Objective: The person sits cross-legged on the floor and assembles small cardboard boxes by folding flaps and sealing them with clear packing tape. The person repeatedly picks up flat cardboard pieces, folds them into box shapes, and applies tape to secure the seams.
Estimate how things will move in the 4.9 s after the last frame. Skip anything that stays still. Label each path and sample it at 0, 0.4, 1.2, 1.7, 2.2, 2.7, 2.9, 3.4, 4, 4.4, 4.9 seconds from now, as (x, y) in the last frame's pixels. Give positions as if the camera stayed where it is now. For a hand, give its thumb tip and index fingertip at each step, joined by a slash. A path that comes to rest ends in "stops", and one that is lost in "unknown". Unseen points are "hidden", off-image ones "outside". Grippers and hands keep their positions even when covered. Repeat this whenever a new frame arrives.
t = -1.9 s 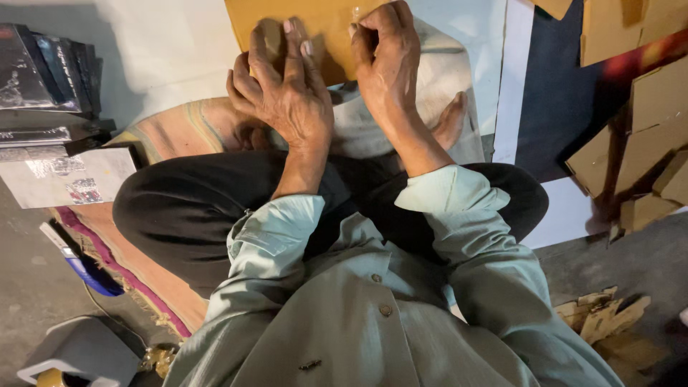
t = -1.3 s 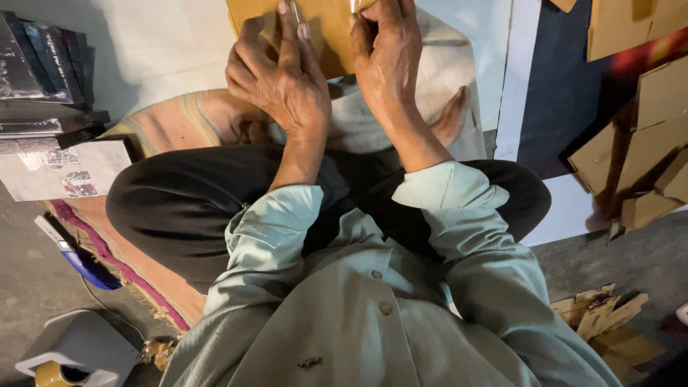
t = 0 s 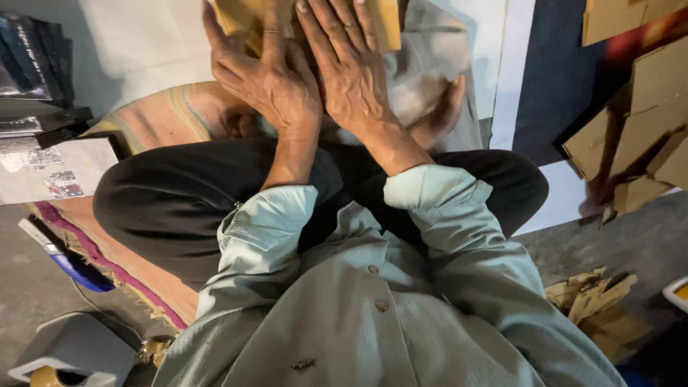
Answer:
small brown cardboard box: (306, 16) (317, 24) (332, 19) (332, 22) (327, 23) (329, 27) (330, 18) (328, 25) (362, 17) (344, 27) outside
left hand: (280, 38)/(265, 3) (265, 42)/(227, 15) outside outside (250, 6)/outside (240, 16)/outside (235, 19)/outside (225, 17)/outside (203, 46)/outside (246, 16)/(269, 3) (274, 18)/outside
right hand: (317, 54)/(313, 2) (305, 69)/(304, 2) (311, 108)/(312, 28) (359, 9)/outside (320, 33)/outside (308, 49)/outside (284, 78)/(298, 1) (261, 112)/(272, 77) (503, 20)/outside (435, 22)/(418, 2) (406, 13)/outside

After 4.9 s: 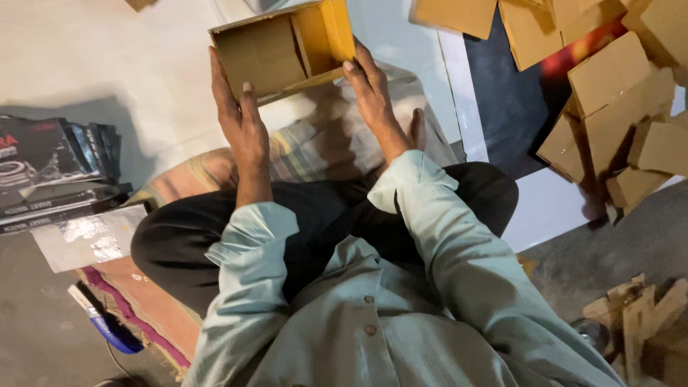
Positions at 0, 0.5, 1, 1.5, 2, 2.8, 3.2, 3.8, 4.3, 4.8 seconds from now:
small brown cardboard box: (285, 52) (293, 60) (310, 49) (306, 50) (315, 60) outside outside stops
left hand: (251, 86)/(220, 59) (265, 94)/(239, 67) (336, 71)/(338, 56) (329, 77)/(318, 79) (330, 77)/(325, 60) (342, 156)/(332, 145) (346, 145)/(337, 135) (327, 160)/(313, 162) (328, 165)/(306, 166) (326, 161)/(307, 166)
right hand: (348, 63)/(348, 38) (355, 64)/(363, 39) (348, 82)/(349, 42) (348, 81)/(351, 59) (363, 87)/(363, 81) unknown

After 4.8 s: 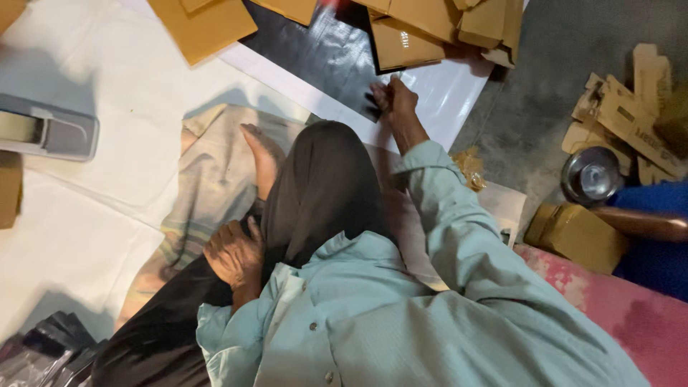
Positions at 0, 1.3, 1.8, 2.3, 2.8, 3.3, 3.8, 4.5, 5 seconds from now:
small brown cardboard box: (406, 43) (406, 43) (406, 43) (406, 43) (406, 43) (406, 43) (406, 43) (124, 166) (113, 169)
striped cloth mat: (183, 236) (183, 236) (183, 236) (183, 236) (176, 209) (181, 225) (162, 233) (142, 234) (142, 234)
left hand: (250, 217)/(238, 232) (248, 214)/(233, 219) (246, 217)/(231, 218) (235, 213)/(222, 220) (176, 192)/(166, 195) (120, 215)/(101, 235) (118, 223)/(85, 230) (88, 221)/(96, 222) (74, 222)/(77, 220)
right hand: (394, 73)/(386, 79) (252, 127)/(261, 108) (259, 176)/(247, 163) (255, 204)/(262, 197) (231, 175)/(236, 165) (218, 105)/(224, 88) (220, 75)/(220, 57) (174, 94)/(193, 92) (175, 101)/(174, 99)

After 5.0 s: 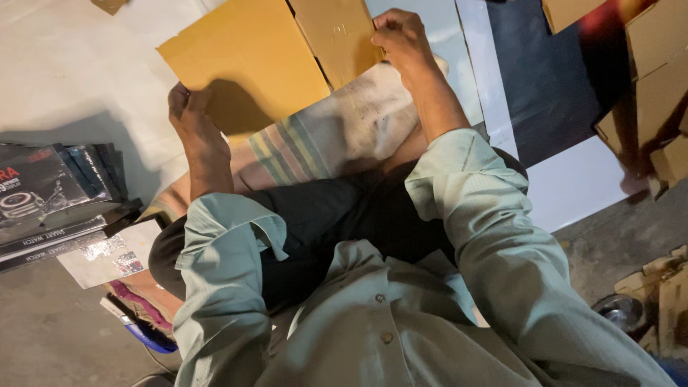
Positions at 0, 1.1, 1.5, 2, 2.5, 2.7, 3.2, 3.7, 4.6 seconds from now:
small brown cardboard box: (274, 59) (275, 57) (293, 37) (276, 53) (277, 51) (285, 54) (284, 53) (278, 51) (274, 50)
left hand: (200, 83)/(195, 78) (187, 90)/(173, 26) (275, 103)/(218, 43) (205, 53)/(206, 27) (201, 56)/(182, 25) (178, 66)/(174, 37) (252, 67)/(206, 26) (239, 55)/(191, 16) (213, 119)/(204, 83)
right hand: (374, 36)/(372, 34) outside/(361, 8) outside/(358, 7) (331, 13)/outside outside/(356, 21) outside/(350, 0) (336, 36)/outside (333, 35)/outside (355, 81)/(348, 39)

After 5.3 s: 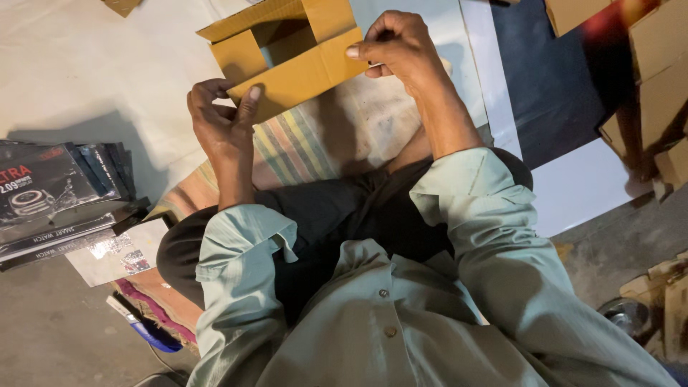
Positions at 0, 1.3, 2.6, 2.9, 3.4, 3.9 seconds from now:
left hand: (258, 87)/(229, 85) (266, 82)/(227, 49) (229, 67)/(209, 45) (210, 71)/(212, 46) (221, 61)/(216, 44) (210, 71)/(210, 49)
right hand: (353, 48)/(370, 46) (336, 49)/outside (252, 33)/(265, 13) (216, 59)/(210, 8) (309, 9)/outside (311, 22)/outside

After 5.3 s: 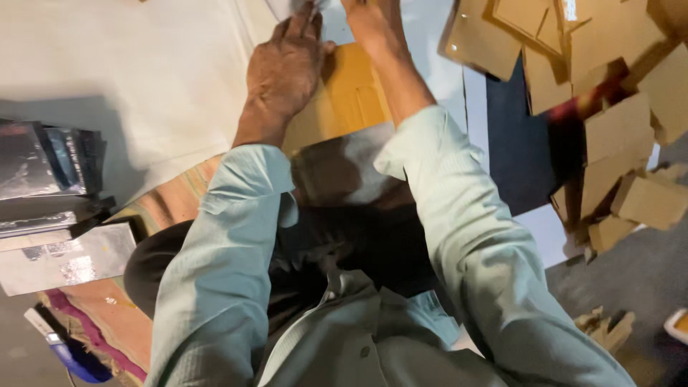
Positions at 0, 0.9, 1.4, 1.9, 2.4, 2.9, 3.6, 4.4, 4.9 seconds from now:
small brown cardboard box: (328, 97) (319, 103) (310, 104) (313, 103) (321, 105) (326, 112) (327, 121) stops
strip of clear tape: hidden hidden hidden outside (304, 9) (304, 18) (300, 27) (297, 28) (307, 41)
left hand: (333, 50)/(317, 20) (353, 69)/(307, 13) (349, 71)/(306, 14) (345, 75)/(314, 25) (352, 83)/(325, 48) (345, 90)/(324, 39) (283, 17)/(288, 19) (307, 7)/(298, 27) (310, 24)/(306, 47)
right hand: outside outside outside (302, 8)/(303, 16) (305, 26)/(309, 31) (304, 34)/(311, 38) (305, 44)/(313, 52) (304, 49)/(312, 56) (311, 62)/(319, 61)

